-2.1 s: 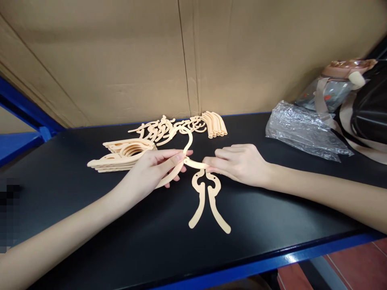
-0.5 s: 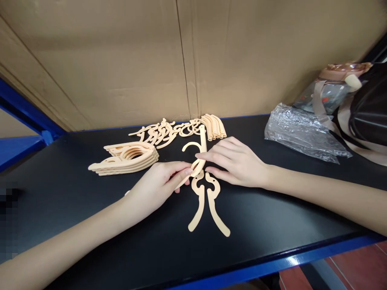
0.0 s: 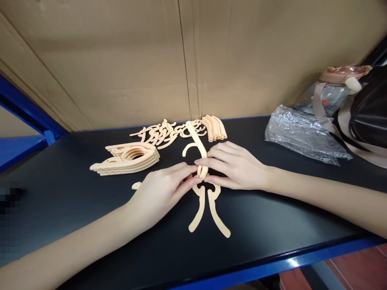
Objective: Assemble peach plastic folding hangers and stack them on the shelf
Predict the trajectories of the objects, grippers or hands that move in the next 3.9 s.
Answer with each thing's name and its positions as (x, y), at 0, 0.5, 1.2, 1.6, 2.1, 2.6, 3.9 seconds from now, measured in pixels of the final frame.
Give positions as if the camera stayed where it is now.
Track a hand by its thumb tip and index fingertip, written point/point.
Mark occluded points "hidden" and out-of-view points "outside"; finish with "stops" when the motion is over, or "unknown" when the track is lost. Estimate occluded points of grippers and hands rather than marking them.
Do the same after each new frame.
peach folding hanger body with hook: (203, 164) (215, 153) (212, 158) (213, 158) (214, 160) (211, 162) (209, 161)
peach notched hanger extension arm: (201, 202) (201, 202) (201, 202) (201, 202) (201, 202) (201, 202) (183, 168)
left hand: (198, 178)/(198, 178) (192, 170)/(196, 164) (187, 165)/(193, 163) (189, 166)/(194, 164) (190, 169)/(196, 167) (194, 173)/(201, 168) (191, 169)/(188, 171)
right hand: (205, 181)/(199, 164) (217, 150)/(216, 152) (222, 153)/(214, 156) (223, 152)/(214, 154) (221, 153)/(213, 153) (210, 165)/(209, 165) (209, 162)/(210, 163)

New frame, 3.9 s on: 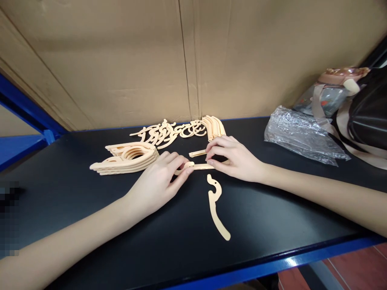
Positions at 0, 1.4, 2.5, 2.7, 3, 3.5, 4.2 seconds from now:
peach folding hanger body with hook: (209, 161) (213, 159) (218, 164) (219, 165) (219, 163) (222, 159) (223, 158)
peach notched hanger extension arm: (183, 168) (185, 165) (184, 176) (185, 181) (185, 179) stops
left hand: (191, 169)/(188, 171) (186, 165)/(177, 181) (201, 189)/(173, 189) (200, 186)/(175, 194) (196, 182)/(175, 192) stops
right hand: (209, 162)/(209, 163) (210, 173)/(208, 171) (210, 188)/(220, 184) (210, 185)/(219, 182) (208, 184)/(217, 181) (208, 184)/(216, 181) (208, 181)/(215, 178)

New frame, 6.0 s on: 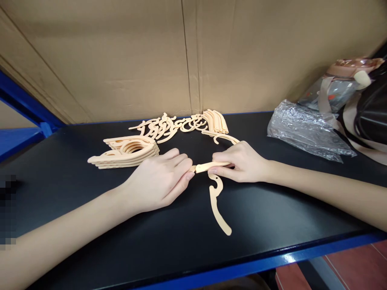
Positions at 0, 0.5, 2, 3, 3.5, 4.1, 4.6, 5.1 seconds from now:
peach folding hanger body with hook: (225, 151) (226, 152) (203, 148) (205, 156) (197, 153) (190, 163) (186, 165) (187, 165)
peach notched hanger extension arm: (190, 169) (187, 173) (192, 170) (191, 154) (195, 142) (191, 148) stops
peach notched hanger extension arm: (214, 203) (214, 203) (214, 203) (214, 203) (214, 203) (214, 203) (214, 203) (218, 210)
left hand: (192, 172)/(184, 179) (190, 174)/(183, 180) (197, 182)/(202, 168) (185, 158)/(192, 155) (193, 166)/(197, 153) (189, 159)/(193, 158) (189, 159)/(191, 159) (192, 164)/(190, 158)
right hand: (209, 173)/(224, 172) (208, 175)/(223, 172) (208, 159)/(205, 156) (211, 147)/(211, 150) (212, 152)/(204, 153) (211, 161)/(198, 158) (212, 171)/(202, 169) (204, 200)/(224, 184)

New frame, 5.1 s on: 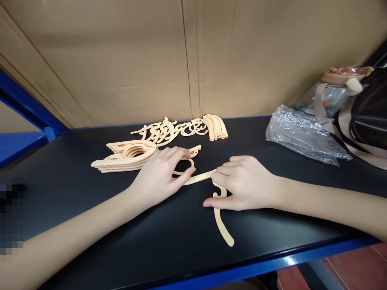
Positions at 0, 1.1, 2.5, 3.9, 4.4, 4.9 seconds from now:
peach folding hanger body with hook: (187, 169) (196, 171) (182, 169) (179, 170) stops
peach notched hanger extension arm: (218, 213) (235, 168) (224, 178) (222, 182) (221, 177) (224, 178)
left hand: (193, 168)/(190, 161) (200, 170)/(201, 169) (211, 186)/(201, 187) (213, 188)/(202, 193) (213, 186)/(204, 190) (212, 185)/(203, 190)
right hand: (204, 203)/(224, 187) (234, 172)/(234, 173) (223, 182)/(224, 185) (235, 180)/(225, 178) (230, 177)/(224, 178) (224, 184)/(224, 189)

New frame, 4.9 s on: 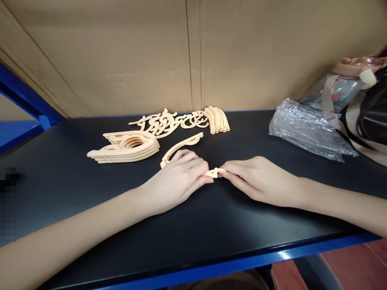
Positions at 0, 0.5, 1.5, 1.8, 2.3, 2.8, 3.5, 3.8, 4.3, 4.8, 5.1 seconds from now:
peach notched hanger extension arm: (225, 172) (224, 172) (223, 175) (222, 175) (231, 172) (228, 173) (225, 180) (225, 181) (225, 174) (228, 171) (226, 175)
left hand: (212, 178)/(203, 183) (213, 178)/(202, 184) (214, 180)/(204, 186) (213, 179)/(203, 184) (214, 180)/(203, 184) (213, 181)/(205, 186) (217, 188)/(207, 189) (218, 188)/(208, 190) (219, 193)/(208, 190) (217, 189)/(207, 185) (216, 188)/(205, 184)
right hand: (224, 177)/(225, 182) (224, 177)/(224, 184) (236, 174)/(230, 180) (236, 173)/(225, 171) (225, 177)/(219, 172) (225, 178)/(219, 172) (225, 183)/(220, 176) (224, 184)/(219, 177) (226, 177)/(224, 179) (226, 177)/(227, 179) (226, 180)/(233, 182)

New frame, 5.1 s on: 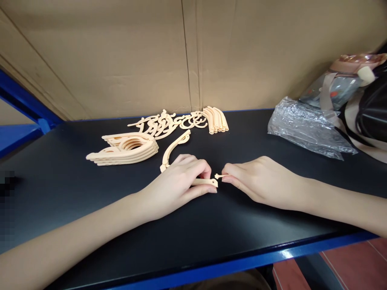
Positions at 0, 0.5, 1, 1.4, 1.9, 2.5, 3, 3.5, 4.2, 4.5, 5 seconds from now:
peach folding hanger body with hook: (174, 166) (172, 167) (172, 168) (172, 168) (172, 168) (188, 175) (183, 172) (181, 174) (183, 175) (186, 171) (188, 170)
peach notched hanger extension arm: (225, 176) (225, 181) (224, 184) (224, 184) (224, 184) (230, 181) (233, 171) (217, 167) (218, 169) (213, 176) (220, 186)
left hand: (215, 189)/(205, 185) (215, 188)/(202, 185) (217, 186)/(202, 189) (215, 185)/(203, 186) (216, 186)/(205, 185) (198, 164)/(202, 157) (190, 159)/(193, 149) (184, 153)/(195, 153) (186, 156)/(194, 150) (185, 152)/(191, 145) (183, 149)/(190, 142)
right hand: (225, 181)/(232, 183) (223, 185)/(229, 188) (223, 189)/(230, 186) (222, 190)/(230, 183) (221, 198)/(229, 183) (222, 191)/(229, 182) (228, 181)/(230, 176) (230, 180)/(223, 180) (228, 200)/(226, 179) (230, 203)/(228, 189) (233, 195)/(216, 193)

